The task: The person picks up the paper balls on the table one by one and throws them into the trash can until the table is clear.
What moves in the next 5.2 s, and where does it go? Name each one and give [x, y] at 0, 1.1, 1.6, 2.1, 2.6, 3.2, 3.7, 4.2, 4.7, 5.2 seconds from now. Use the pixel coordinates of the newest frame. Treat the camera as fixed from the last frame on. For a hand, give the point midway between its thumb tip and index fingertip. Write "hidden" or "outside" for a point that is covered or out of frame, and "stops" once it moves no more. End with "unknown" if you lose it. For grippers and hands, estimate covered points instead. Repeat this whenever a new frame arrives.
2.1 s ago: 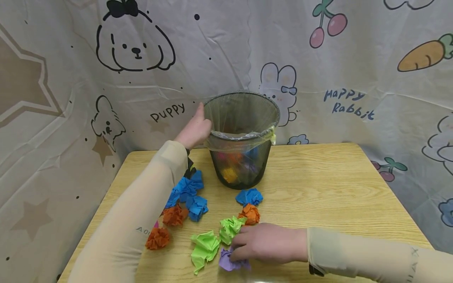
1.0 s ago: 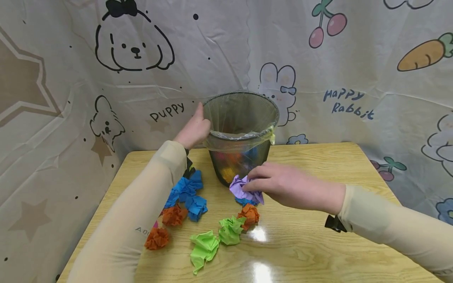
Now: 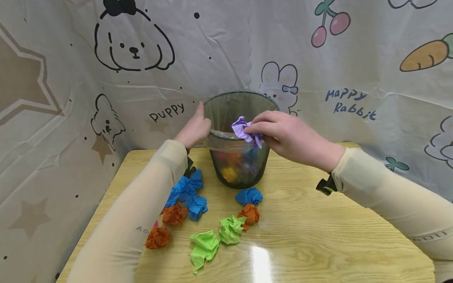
purple crumpled paper ball: [246, 131] [241, 106] [238, 107] [238, 118] hidden hidden hidden hidden hidden hidden
right hand: [249, 135] [241, 108] [238, 109] [237, 115] [235, 110] [233, 118] [231, 155] [235, 195] [240, 209] [239, 217]

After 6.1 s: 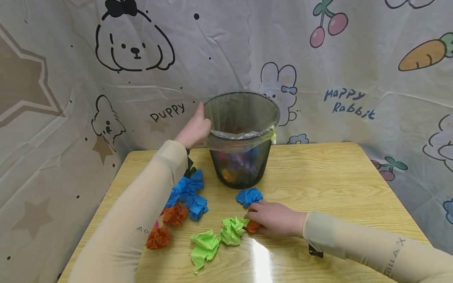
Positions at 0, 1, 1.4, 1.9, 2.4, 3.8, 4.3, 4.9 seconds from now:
orange crumpled paper ball: [253, 226] [256, 217] [257, 207] [257, 194] [255, 173] [253, 111] [256, 101] [253, 98]
right hand: [245, 221] [248, 213] [252, 203] [251, 190] [248, 172] [246, 113] [249, 104] [248, 102]

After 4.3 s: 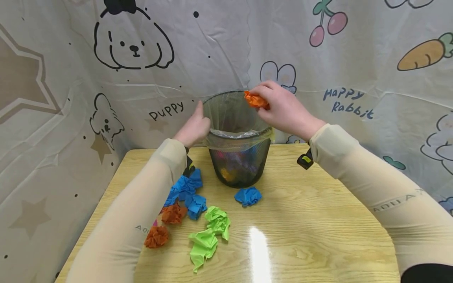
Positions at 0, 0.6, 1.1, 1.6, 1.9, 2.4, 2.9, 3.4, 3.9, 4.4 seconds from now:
orange crumpled paper ball: [256, 100] [253, 97] [247, 104] [241, 131] stops
right hand: [249, 103] [247, 101] [244, 108] [241, 106] [241, 105] [240, 115] [230, 146] [229, 182] [232, 195] [236, 197]

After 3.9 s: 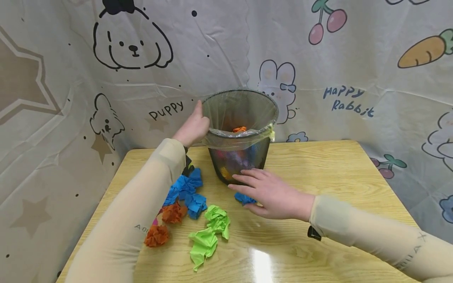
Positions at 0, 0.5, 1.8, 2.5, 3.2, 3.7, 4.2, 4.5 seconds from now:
blue crumpled paper ball: [244, 198] [244, 198] [245, 210] [246, 212] [244, 206] [243, 198] [243, 180] [243, 173]
right hand: [231, 194] [236, 196] [237, 209] [241, 210] [239, 202] [239, 195] [240, 180] [241, 174]

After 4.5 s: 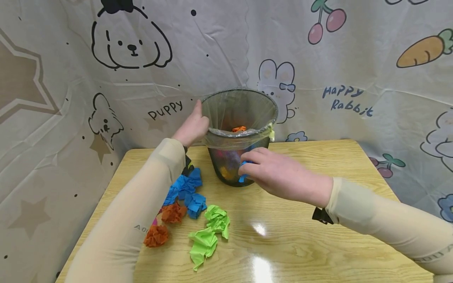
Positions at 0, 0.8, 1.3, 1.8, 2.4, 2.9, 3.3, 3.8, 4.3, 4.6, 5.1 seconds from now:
blue crumpled paper ball: [243, 173] [247, 135] [250, 115] [251, 103] [250, 106] hidden hidden hidden hidden hidden hidden
right hand: [241, 174] [238, 138] [240, 119] [241, 108] [239, 109] [236, 108] [235, 111] [231, 135] [226, 178] [225, 196] [224, 211]

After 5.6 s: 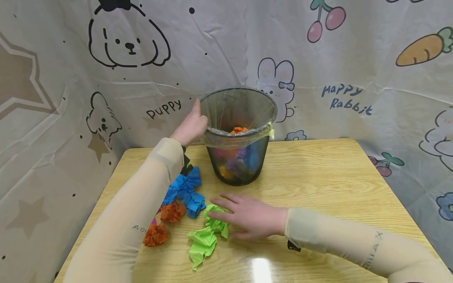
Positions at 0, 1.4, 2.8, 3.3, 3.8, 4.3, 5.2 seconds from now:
green crumpled paper ball: [216, 220] [220, 216] [229, 198] [237, 178] [242, 153] [245, 124] [247, 97]
right hand: [215, 222] [216, 227] [226, 208] [232, 187] [236, 164] [239, 135] [236, 108]

